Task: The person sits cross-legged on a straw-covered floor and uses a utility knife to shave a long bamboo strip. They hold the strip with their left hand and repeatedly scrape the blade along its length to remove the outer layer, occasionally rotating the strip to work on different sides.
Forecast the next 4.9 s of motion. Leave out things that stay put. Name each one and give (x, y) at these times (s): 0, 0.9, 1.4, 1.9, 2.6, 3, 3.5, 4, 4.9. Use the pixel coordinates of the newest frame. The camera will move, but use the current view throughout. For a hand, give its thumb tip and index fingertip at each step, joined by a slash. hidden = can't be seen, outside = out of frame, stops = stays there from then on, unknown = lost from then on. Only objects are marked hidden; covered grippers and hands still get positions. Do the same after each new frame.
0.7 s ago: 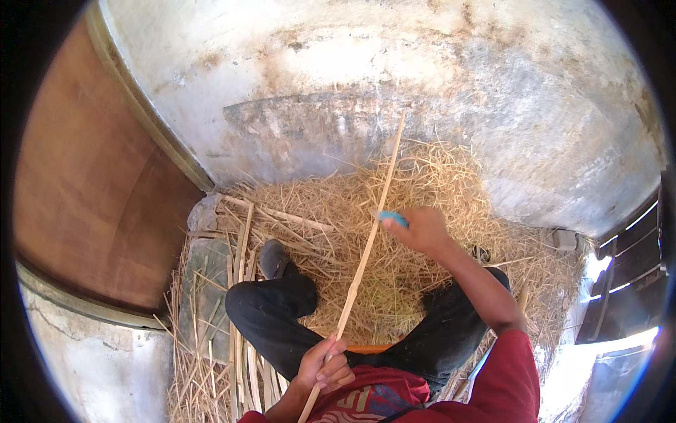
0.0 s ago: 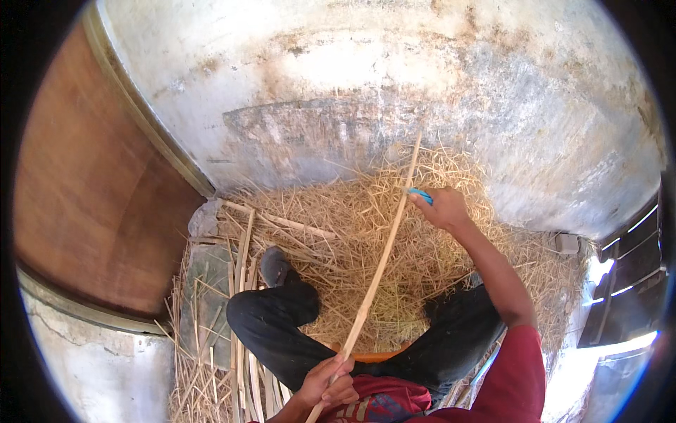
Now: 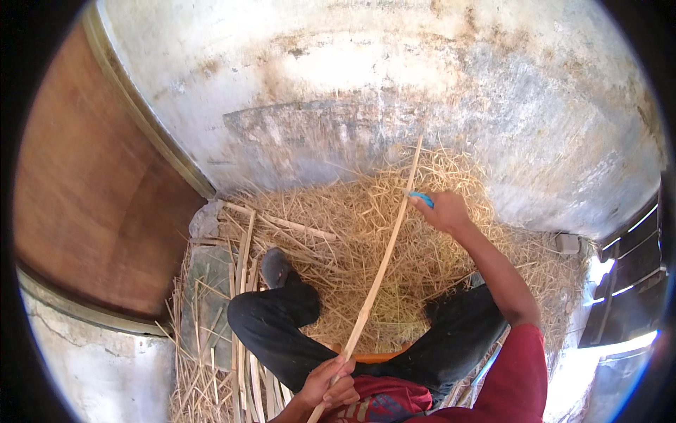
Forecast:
long pale bamboo strip: (380, 276) (353, 280) (357, 280) (375, 290) (356, 285) (374, 292) (344, 278) (355, 278) (378, 294)
blue utility knife: (425, 200) (389, 257) (383, 275) (433, 182) (397, 225) (430, 178) (404, 218) (384, 263) (434, 181)
left hand: (339, 355)/(340, 376) (326, 360)/(329, 336) (334, 373)/(327, 339) (342, 391)/(337, 355) (336, 375)/(328, 341) (343, 398)/(339, 360) (326, 366)/(319, 332) (339, 370)/(330, 333) (343, 393)/(335, 357)
right hand: (410, 202)/(426, 207) (377, 267)/(398, 258) (373, 279)/(399, 268) (409, 186)/(423, 195) (382, 239)/(400, 230) (417, 171)/(431, 181) (390, 222)/(414, 231) (374, 265)/(398, 253) (422, 179)/(436, 194)

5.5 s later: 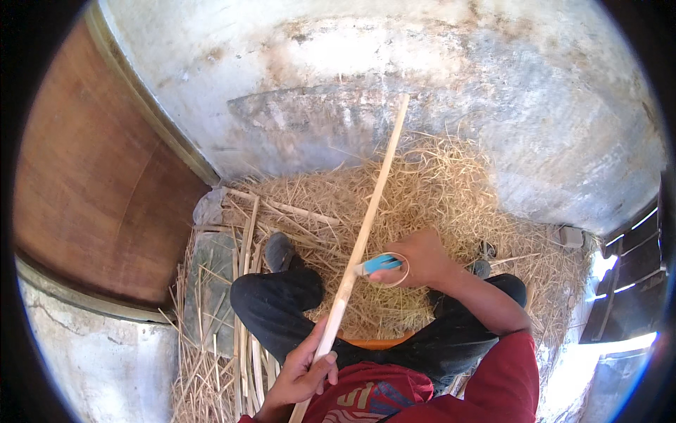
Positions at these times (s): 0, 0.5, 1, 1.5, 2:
long pale bamboo strip: (356, 258) (361, 263) (368, 269) (358, 258) (363, 263)
blue utility knife: (384, 263) (396, 223) (418, 189) (386, 235) (402, 204)
left hand: (334, 357)/(325, 319) (334, 360)/(327, 322) (334, 375)/(326, 339) stops
right hand: (373, 277)/(394, 257) (379, 240)/(397, 226) (402, 191)/(417, 202) (373, 243)/(404, 241) (386, 223)/(412, 218)

